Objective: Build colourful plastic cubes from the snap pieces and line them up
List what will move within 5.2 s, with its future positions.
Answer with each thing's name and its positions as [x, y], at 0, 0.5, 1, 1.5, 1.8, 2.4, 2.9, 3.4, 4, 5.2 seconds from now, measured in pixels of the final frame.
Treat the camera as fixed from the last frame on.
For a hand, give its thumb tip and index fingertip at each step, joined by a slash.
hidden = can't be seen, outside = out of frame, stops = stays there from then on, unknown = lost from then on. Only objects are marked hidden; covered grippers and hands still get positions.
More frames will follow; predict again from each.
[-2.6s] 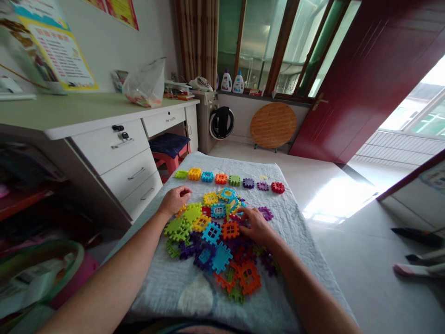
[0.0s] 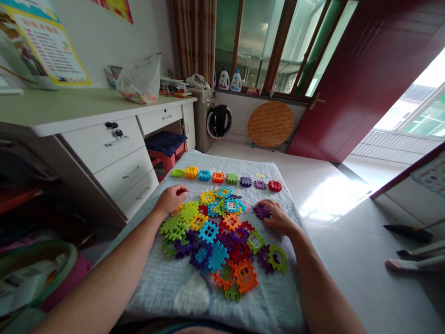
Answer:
purple square snap piece: [262, 212] [262, 212] [261, 212] [263, 184] stops
light blue snap piece with white window: [233, 206] [233, 206] [233, 206] [233, 206] [233, 206] [233, 206] [233, 206] [233, 206] [233, 206] [247, 204]
left hand: [188, 193]/[188, 193] [188, 193]/[188, 193] [187, 193]/[188, 193] [188, 193]/[189, 193] [188, 193]/[189, 194] [187, 193]/[189, 194] [187, 193]/[189, 194] [189, 193]/[189, 193] [188, 195]/[189, 194] [204, 194]/[208, 189]
right hand: [268, 220]/[257, 205] [268, 221]/[256, 206] [266, 221]/[255, 206] [264, 192]/[261, 182] [260, 188]/[258, 179] [260, 189]/[257, 182] [260, 189]/[257, 182] [258, 192]/[256, 179] [249, 209]/[246, 204] [247, 210]/[247, 199]

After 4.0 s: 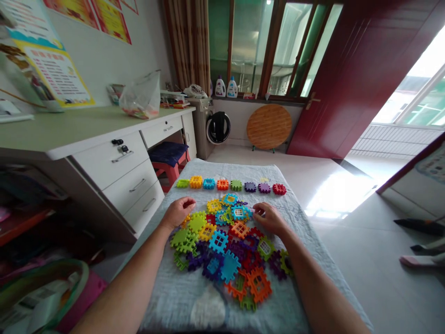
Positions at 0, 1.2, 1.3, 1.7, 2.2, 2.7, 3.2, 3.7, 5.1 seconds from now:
light blue snap piece with white window: [239, 212] [253, 209] [253, 209] [255, 210] [242, 215] [242, 216] [238, 215] [241, 214] [212, 180]
left hand: [195, 204]/[195, 204] [210, 203]/[214, 198] [221, 203]/[228, 197] [231, 204]/[236, 200] [227, 203]/[232, 194] [222, 210]/[219, 199] [223, 210]/[227, 194] [237, 220]/[244, 207] [208, 184]/[213, 176]
right hand: [255, 214]/[252, 210] [254, 216]/[252, 205] [255, 216]/[253, 205] [257, 216]/[252, 202] [246, 222]/[241, 206] [249, 219]/[243, 208] [251, 217]/[243, 207] [255, 213]/[250, 204] [263, 209]/[260, 203]

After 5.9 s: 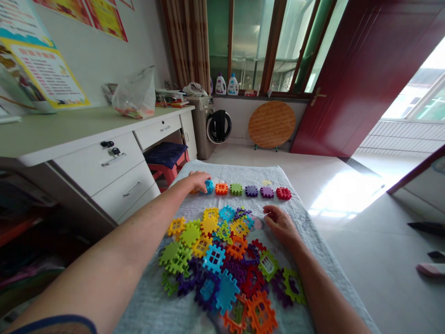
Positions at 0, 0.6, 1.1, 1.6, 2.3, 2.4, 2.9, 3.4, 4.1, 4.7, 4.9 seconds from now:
light blue square snap piece: [227, 213] [227, 213] [227, 213] [229, 214] [231, 217] [232, 219] [233, 220] [228, 213] [235, 221] [238, 218] [238, 219]
light blue square snap piece: [248, 222] [248, 222] [250, 226] [257, 226] [257, 223] [259, 223] [259, 223] [257, 221] [238, 224] [240, 220] [241, 221]
left hand: [205, 192]/[210, 181] [214, 195]/[219, 179] [221, 222]/[227, 218] [224, 220]/[229, 217] [222, 221]/[230, 208] [222, 222]/[232, 211] [232, 219]/[235, 216] [227, 212]/[228, 200] [241, 226]/[241, 210] stops
right hand: [267, 219]/[263, 211] [264, 221]/[259, 213] [259, 229]/[247, 225] [256, 233]/[256, 221] [260, 231]/[254, 212] [260, 231]/[254, 212] [261, 231]/[255, 212] [257, 227]/[255, 207] [237, 232]/[234, 212] [239, 229]/[241, 208] [241, 230]/[241, 212]

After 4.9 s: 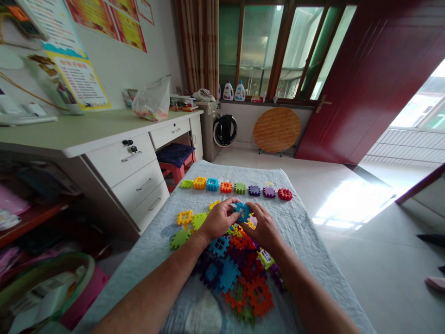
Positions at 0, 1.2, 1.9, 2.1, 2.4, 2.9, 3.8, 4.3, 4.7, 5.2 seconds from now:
light blue square snap piece: [241, 212] [213, 180] stops
light blue square snap piece: [243, 213] [213, 182] stops
orange four-pane snap piece: [240, 239] [240, 239] [240, 239] [240, 239] [240, 239] [240, 239] [244, 235] [259, 219] stops
orange window snap piece: [259, 296] [259, 296] [259, 296] [259, 296] [259, 296] [259, 296] [259, 296] [259, 296] [260, 296] [241, 241]
orange open-frame snap piece: [236, 296] [236, 296] [236, 296] [236, 296] [236, 296] [236, 296] [236, 296] [236, 296] [237, 270] [238, 243]
left hand: [243, 215]/[243, 202] [210, 186]/[213, 174] [208, 185]/[213, 177] [208, 186]/[214, 177] [209, 188]/[214, 178] [211, 187]/[215, 172] [236, 275]/[242, 232] [245, 266]/[252, 250] [259, 331]/[266, 295] [240, 244]/[246, 241]
right hand: [244, 222]/[244, 206] [253, 221]/[251, 203] [255, 220]/[253, 204] [256, 220]/[254, 204] [256, 220]/[254, 203] [257, 220]/[255, 203] [247, 245]/[239, 230] [265, 224]/[258, 215] [263, 221]/[258, 212] [262, 222]/[259, 217]

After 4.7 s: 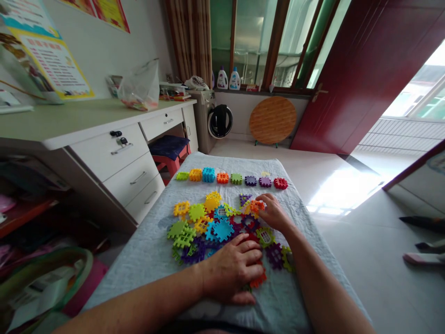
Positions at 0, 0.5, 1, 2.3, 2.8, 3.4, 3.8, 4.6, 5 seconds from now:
orange four-pane snap piece: [257, 206] [258, 205] [255, 207] [233, 208] [230, 211] [224, 209] [224, 190] [223, 176] [222, 175]
orange window snap piece: [257, 277] [238, 228] [220, 207] [230, 208] [228, 209] [223, 207] [224, 191] [222, 177] [221, 177]
orange open-frame snap piece: [235, 254] [235, 230] [218, 209] [231, 210] [229, 210] [223, 209] [224, 192] [223, 178] [222, 178]
left hand: [256, 307]/[263, 276] [237, 232]/[243, 228] [218, 210]/[223, 201] [235, 214]/[238, 200] [232, 211]/[231, 195] [225, 211]/[225, 194] [209, 200]/[207, 186] [194, 193]/[192, 182] [194, 193]/[192, 182]
right hand: [259, 209]/[255, 201] [259, 210]/[256, 205] [257, 211]/[255, 200] [234, 209]/[231, 206] [231, 218]/[227, 200] [227, 218]/[222, 201] [222, 197]/[220, 184] [222, 182]/[223, 171] [220, 183]/[223, 176]

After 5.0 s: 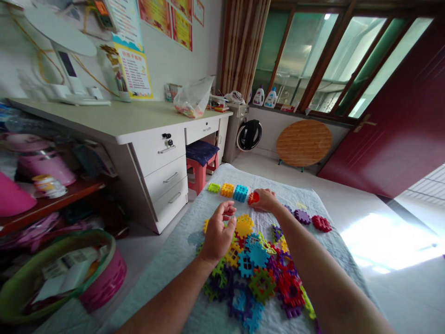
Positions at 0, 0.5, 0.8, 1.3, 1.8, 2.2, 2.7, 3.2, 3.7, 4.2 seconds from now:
light blue four-pane snap piece: [246, 264] [246, 264] [246, 264] [248, 264] [248, 265] [251, 258] [246, 263] [244, 236] [261, 239] [262, 240]
solid light blue snap piece: [258, 255] [258, 255] [258, 255] [258, 255] [270, 250] [271, 249] [272, 248] [275, 238] [266, 239] [265, 239]
left hand: [234, 217]/[233, 204] [234, 216]/[233, 204] [234, 216]/[234, 207] [252, 278]/[258, 245] [245, 280]/[252, 257] [249, 273]/[260, 251] [248, 263]/[253, 255] [252, 237]/[247, 234] [262, 236]/[257, 242] [268, 249]/[257, 243]
right hand: [251, 205]/[254, 197] [255, 204]/[258, 189] [267, 239]/[261, 228] [265, 257]/[255, 240] [271, 253]/[267, 240] [269, 258]/[270, 237] [272, 258]/[269, 236] [272, 247]/[275, 228] [261, 250]/[266, 229] [262, 251]/[263, 229]

